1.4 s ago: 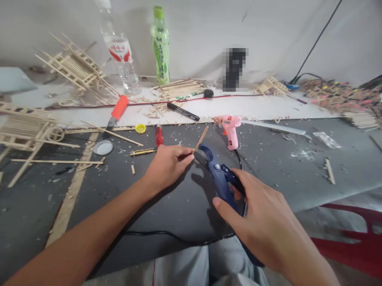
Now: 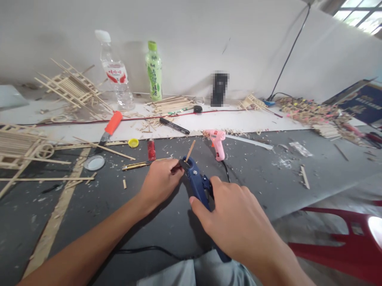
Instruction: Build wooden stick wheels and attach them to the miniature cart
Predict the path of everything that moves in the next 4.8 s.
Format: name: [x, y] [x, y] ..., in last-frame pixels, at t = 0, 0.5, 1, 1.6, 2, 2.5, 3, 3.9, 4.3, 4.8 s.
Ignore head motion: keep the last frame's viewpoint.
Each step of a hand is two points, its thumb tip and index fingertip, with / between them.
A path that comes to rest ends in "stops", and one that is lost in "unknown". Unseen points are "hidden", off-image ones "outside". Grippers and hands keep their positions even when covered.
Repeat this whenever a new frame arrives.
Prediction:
blue pipe cutter: [198, 185] [197, 186] [194, 187] [207, 179] [209, 174] [180, 160] [178, 161] [180, 167] [178, 165] [173, 160]
short wooden stick: [190, 151] [189, 151] [190, 151] [199, 148] [197, 135] [159, 132] [157, 132] [155, 143] [155, 139] [114, 130]
left hand: [182, 168]/[181, 175] [179, 169]/[179, 176] [180, 169]/[180, 176] [183, 168]/[186, 168] [160, 143]/[169, 131] [165, 138]/[162, 151] [163, 141]/[157, 154] [156, 143]/[160, 153] [156, 142]/[157, 154] [124, 133]/[133, 146]
right hand: [201, 193]/[210, 202] [199, 195]/[209, 202] [196, 197]/[204, 203] [207, 188]/[214, 189] [206, 186]/[208, 177] [178, 167]/[186, 170] [185, 166]/[192, 166] [190, 171]/[195, 175] [191, 169]/[194, 172] [189, 166]/[192, 171]

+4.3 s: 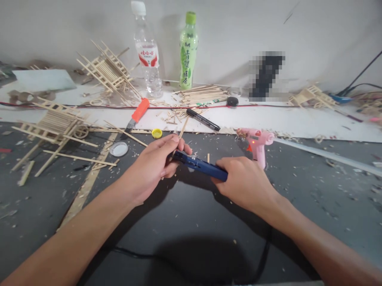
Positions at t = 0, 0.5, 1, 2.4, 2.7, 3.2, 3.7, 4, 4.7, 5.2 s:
blue pipe cutter: [202, 166] [197, 159] [247, 123] [243, 125] [209, 134] [214, 131] [245, 139] [245, 192] [227, 199] [225, 201]
short wooden stick: [181, 133] [136, 117] [219, 162] [219, 164] [214, 166] [207, 170] [208, 162] [208, 166] [210, 162] [210, 163]
left hand: [182, 137]/[182, 152] [147, 122]/[156, 138] [217, 172]/[212, 189] [208, 169]/[203, 163] [211, 175]/[208, 169] [205, 172]/[208, 170] [211, 172]/[209, 173] [209, 173]/[207, 174] [205, 174]/[208, 175] [204, 174]/[206, 177]
right hand: [218, 174]/[221, 179] [216, 170]/[219, 177] [224, 154]/[224, 157] [224, 156]/[226, 163] [212, 164]/[212, 168] [214, 163]/[216, 167] [244, 172]/[236, 169] [245, 215]/[256, 197] [230, 220]/[248, 234] [226, 228]/[245, 246]

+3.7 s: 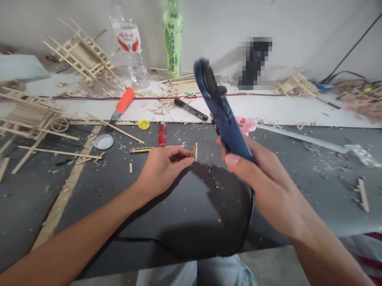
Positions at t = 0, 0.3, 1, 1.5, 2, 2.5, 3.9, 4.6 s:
blue pipe cutter: [224, 123] [228, 175] [211, 183] [208, 185] [201, 184] [214, 180] [211, 157] [264, 171]
short wooden stick: [194, 150] [194, 153] [195, 150] [196, 151] [194, 150] [183, 148] hidden hidden
left hand: [196, 159]/[195, 160] [194, 160]/[193, 162] [191, 161]/[194, 163] [190, 162]/[193, 165] [189, 161]/[191, 165] [176, 136]/[194, 141] [195, 130]/[191, 140] [172, 96]/[169, 94]
right hand: [222, 154]/[217, 154] [226, 195]/[237, 180] [213, 201]/[228, 211] [208, 208]/[224, 221] [206, 208]/[216, 212] [220, 203]/[230, 202] [222, 168]/[230, 167] [266, 176]/[277, 184]

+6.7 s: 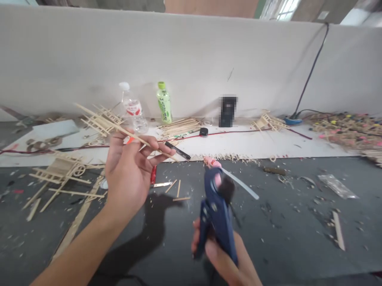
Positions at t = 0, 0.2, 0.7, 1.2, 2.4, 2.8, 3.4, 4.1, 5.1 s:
blue pipe cutter: [217, 214] [192, 174] [185, 183] [183, 182] [206, 175] [199, 153] [210, 162] [206, 161] [168, 166]
long wooden stick: [125, 131] [95, 151] [91, 180] [99, 188] [153, 194] [174, 200] [184, 200] [186, 200] [186, 179]
left hand: [145, 140]/[136, 135] [135, 153]/[109, 151] [141, 165]/[115, 174] [140, 168]/[114, 176] [153, 184]/[146, 180] [182, 201]/[176, 197] [186, 203]/[186, 206] [178, 199]/[179, 197] [178, 205]/[180, 206]
right hand: [196, 225]/[188, 217] [177, 198]/[174, 195] [174, 203]/[172, 204] [173, 201]/[173, 207] [178, 194]/[181, 194] [181, 175]/[190, 171] [189, 178]/[190, 181] [187, 180]/[191, 181] [183, 193]/[180, 187]

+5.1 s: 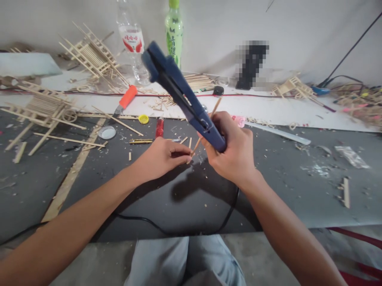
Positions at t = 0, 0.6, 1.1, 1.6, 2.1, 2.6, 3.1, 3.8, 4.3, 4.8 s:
blue pipe cutter: [188, 103] [168, 100] [161, 102] [200, 169] [225, 185] [210, 180] [207, 183] [204, 177] [195, 165] [196, 160]
long wooden stick: [206, 127] [204, 124] [202, 124] [196, 127] [202, 129] [203, 129] [203, 130] [200, 124] [177, 132] [177, 129]
right hand: [203, 140]/[202, 131] [205, 143]/[199, 127] [205, 144]/[198, 128] [204, 185]/[219, 137] [228, 208]/[234, 184] [212, 198]/[220, 187] [210, 200]/[220, 206] [206, 196]/[215, 205] [199, 179]/[203, 177] [201, 169]/[212, 171]

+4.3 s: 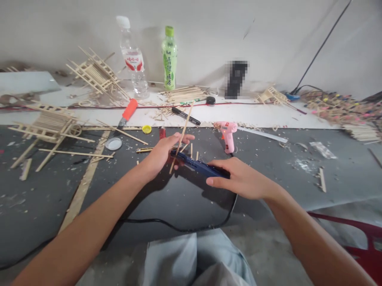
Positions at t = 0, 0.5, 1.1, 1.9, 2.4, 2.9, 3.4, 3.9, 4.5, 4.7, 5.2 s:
blue pipe cutter: [200, 167] [199, 162] [200, 164] [206, 160] [240, 86] [252, 96] [223, 103] [197, 107] [191, 104] [188, 106] [184, 107]
long wooden stick: [181, 139] [182, 137] [184, 140] [161, 107] [200, 138] [202, 141] [199, 145] [197, 149] stops
left hand: [181, 133]/[192, 140] [187, 141]/[190, 150] [186, 142]/[192, 150] [173, 126]/[171, 136] [195, 155]/[199, 161] [178, 138]/[177, 133] [193, 150]/[192, 148] [194, 158]/[192, 159] stops
right hand: [205, 178]/[207, 177] [204, 170]/[214, 171] [207, 171]/[215, 176] [216, 172]/[223, 180] [206, 116]/[209, 122] [215, 122]/[217, 130] [205, 130]/[209, 136] [202, 136]/[204, 142] [199, 137]/[200, 142] stops

